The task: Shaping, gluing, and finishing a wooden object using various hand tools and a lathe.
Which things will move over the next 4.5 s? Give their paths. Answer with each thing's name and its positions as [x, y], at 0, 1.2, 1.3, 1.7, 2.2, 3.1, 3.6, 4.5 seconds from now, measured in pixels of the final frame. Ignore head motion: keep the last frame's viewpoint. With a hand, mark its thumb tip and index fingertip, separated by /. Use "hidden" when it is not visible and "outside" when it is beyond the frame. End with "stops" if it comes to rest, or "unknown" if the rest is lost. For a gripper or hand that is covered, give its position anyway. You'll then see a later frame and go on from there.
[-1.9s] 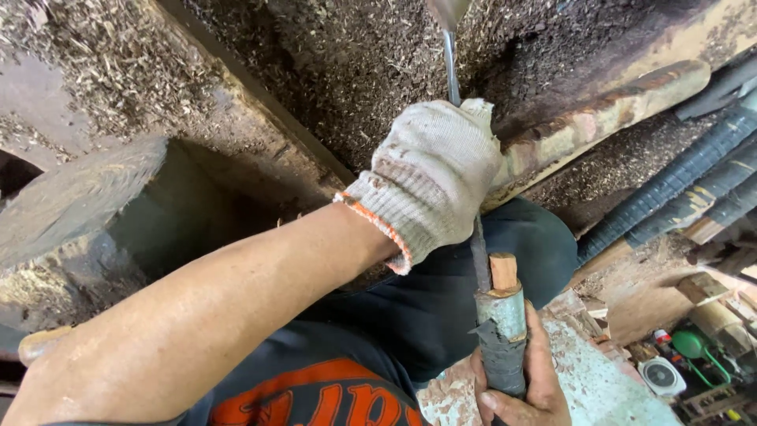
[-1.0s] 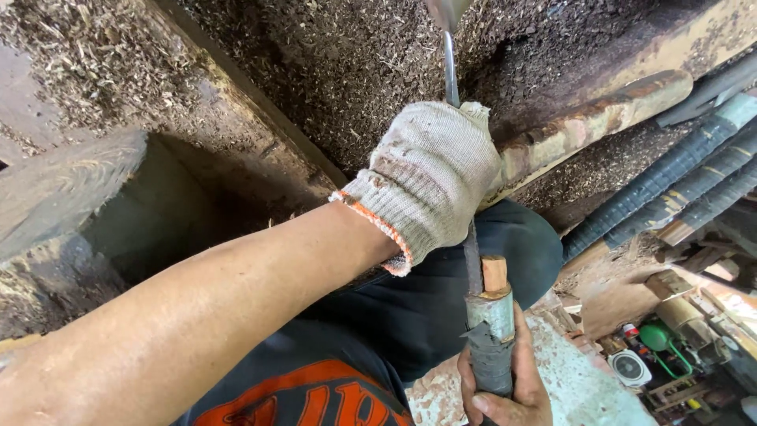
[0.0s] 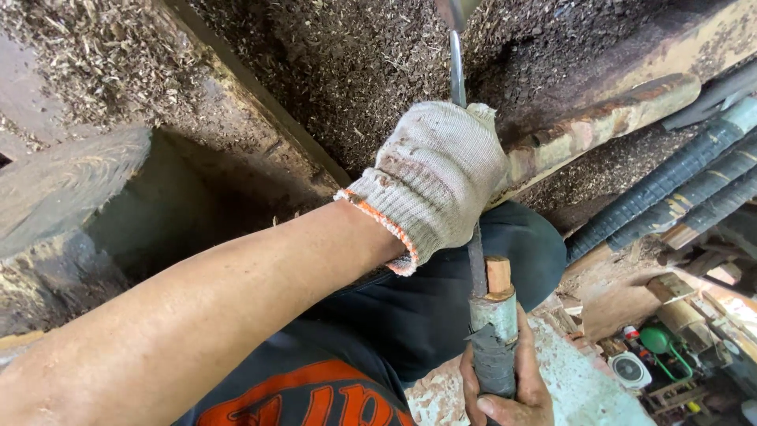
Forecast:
long turning chisel with tape-wrapped handle: [493, 315] hidden hidden [575, 287] [601, 246] [602, 239] [594, 241] [573, 252]
left hand: [464, 192]/[496, 163] [483, 149]/[505, 100] [460, 160]/[446, 118] [490, 158]/[457, 125] [534, 89]/[526, 67] [515, 94]/[509, 77] [521, 85]/[508, 67] [529, 86]/[514, 60]

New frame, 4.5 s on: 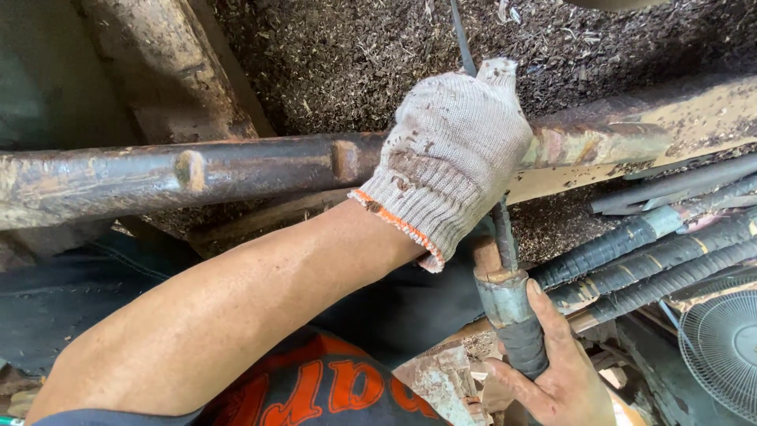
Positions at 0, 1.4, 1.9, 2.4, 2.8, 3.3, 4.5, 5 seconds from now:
long turning chisel with tape-wrapped handle: [503, 296] [437, 315] [423, 306] [436, 341] [467, 343] [441, 330] [435, 276] [448, 275]
left hand: [498, 122]/[490, 93] [483, 158]/[490, 137] [503, 145]/[496, 130] [473, 1]/outside [460, 136]/[437, 73] [446, 175]/[485, 160] [436, 170]/[444, 136] [438, 165]/[446, 136]
right hand: [494, 368]/[537, 287] [405, 389]/[467, 307] [382, 383]/[452, 306] [419, 420]/[455, 340] [444, 416]/[484, 359] outside/[456, 352] [378, 368]/[444, 298] [400, 374]/[459, 294]

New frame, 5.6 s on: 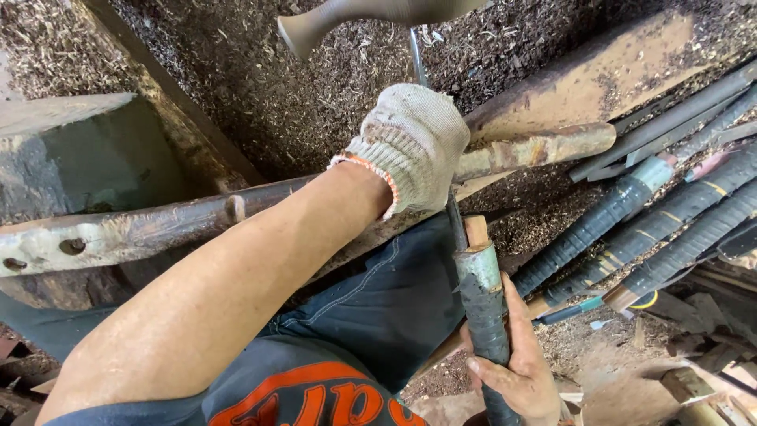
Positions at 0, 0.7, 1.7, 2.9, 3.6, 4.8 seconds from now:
long turning chisel with tape-wrapped handle: [477, 266] [463, 274] [492, 271] [437, 272] [452, 271] [483, 271]
left hand: [432, 181]/[426, 156] [425, 191]/[425, 160] [441, 189]/[447, 161] [427, 154]/[437, 127] [426, 162]/[429, 145] [441, 180]/[433, 153]
right hand: [473, 361]/[501, 276] [442, 371]/[484, 292] [482, 369]/[511, 279] [395, 371]/[453, 294] [420, 370]/[467, 289] [470, 368]/[498, 284]

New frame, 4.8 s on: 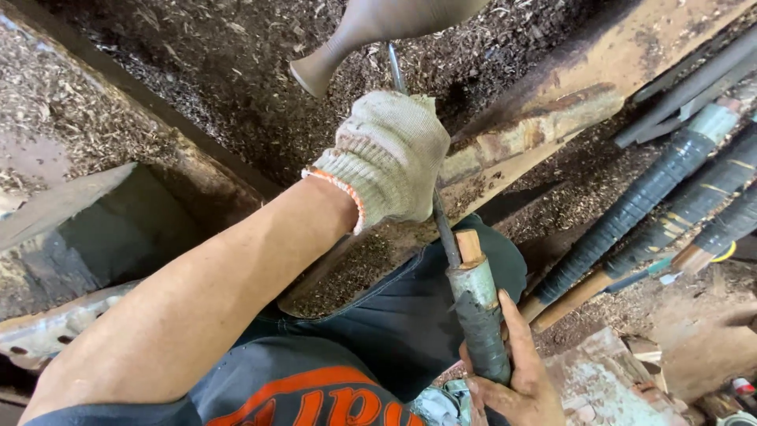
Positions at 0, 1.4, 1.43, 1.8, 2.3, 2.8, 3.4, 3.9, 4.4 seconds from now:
long turning chisel with tape-wrapped handle: [472, 283] [447, 296] [449, 295] [469, 287] [486, 277] [502, 315] [476, 279] [466, 285] [445, 289]
left hand: [409, 196]/[400, 169] [398, 192]/[400, 158] [398, 193]/[400, 158] [406, 197]/[404, 159] [409, 195]/[401, 164] [452, 154]/[460, 131] [434, 178]/[424, 141] [438, 194]/[421, 147] [438, 194]/[426, 135]
right hand: [472, 383]/[502, 292] [426, 398]/[479, 314] [430, 398]/[481, 313] [461, 391]/[502, 304] [492, 376]/[523, 288] [527, 398]/[542, 312] [516, 394]/[521, 302] [494, 402]/[509, 314] [451, 408]/[481, 325]

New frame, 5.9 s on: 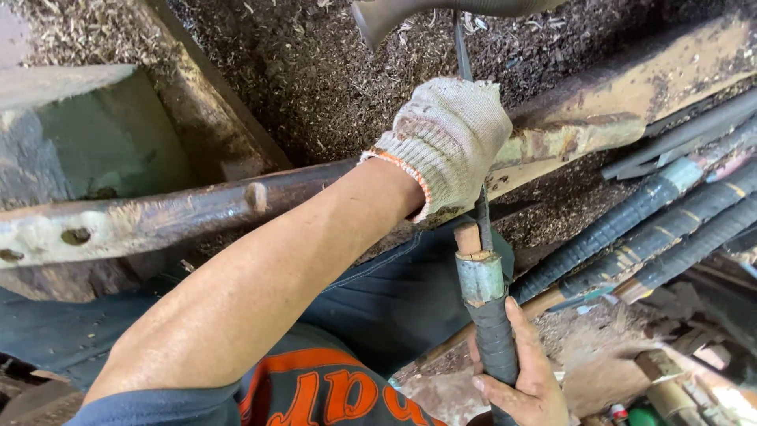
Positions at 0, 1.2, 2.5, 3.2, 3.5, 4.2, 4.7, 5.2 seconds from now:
long turning chisel with tape-wrapped handle: [480, 277] [470, 283] [500, 279] [499, 275] [488, 278] [495, 280] [507, 280] [480, 279]
left hand: [466, 171]/[471, 140] [473, 192]/[473, 158] [482, 174]/[481, 156] [489, 198]/[483, 162] [488, 199]/[488, 161] [480, 202]/[481, 166] [490, 195]/[493, 160] [477, 205]/[478, 161]
right hand: [478, 387]/[510, 304] [448, 396]/[491, 317] [502, 389]/[527, 297] [495, 383]/[518, 308] [473, 384]/[506, 311] [487, 385]/[515, 309] [508, 388]/[533, 307] [460, 383]/[497, 313]

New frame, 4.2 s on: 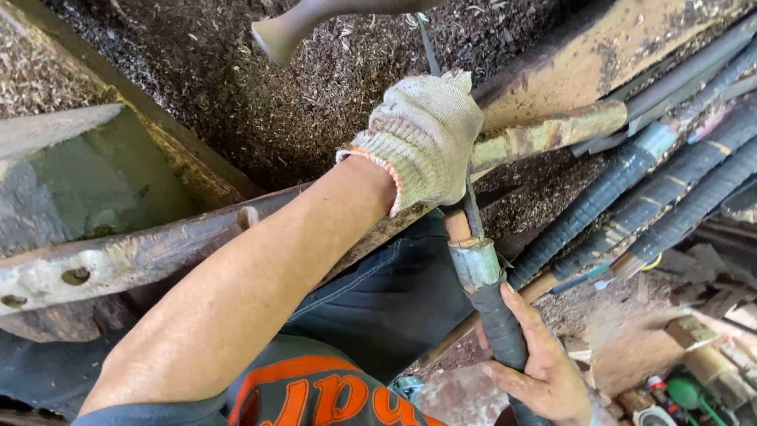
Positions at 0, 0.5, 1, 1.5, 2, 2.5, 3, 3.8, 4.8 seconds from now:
long turning chisel with tape-wrapped handle: [475, 263] [489, 261] [460, 264] [448, 266] [492, 259] [512, 245] [639, 282] [613, 220] [560, 194]
notched wooden tool rest bar with holes: [276, 204] [276, 204] [276, 204] [276, 204] [276, 204] [276, 204] [276, 204] [365, 173] [313, 185]
left hand: [444, 184]/[438, 147] [452, 175]/[449, 139] [441, 189]/[434, 143] [433, 187]/[432, 143] [450, 180]/[443, 140] [467, 145]/[486, 72] outside [349, 195]/[325, 171] [514, 113]/[507, 73]
right hand: [489, 373]/[505, 289] [511, 372]/[524, 285] [461, 374]/[486, 296] [446, 373]/[473, 295] [514, 370]/[528, 282] [553, 353]/[553, 266] [634, 383]/[662, 305] [656, 318]/[655, 228] [598, 311]/[601, 211]

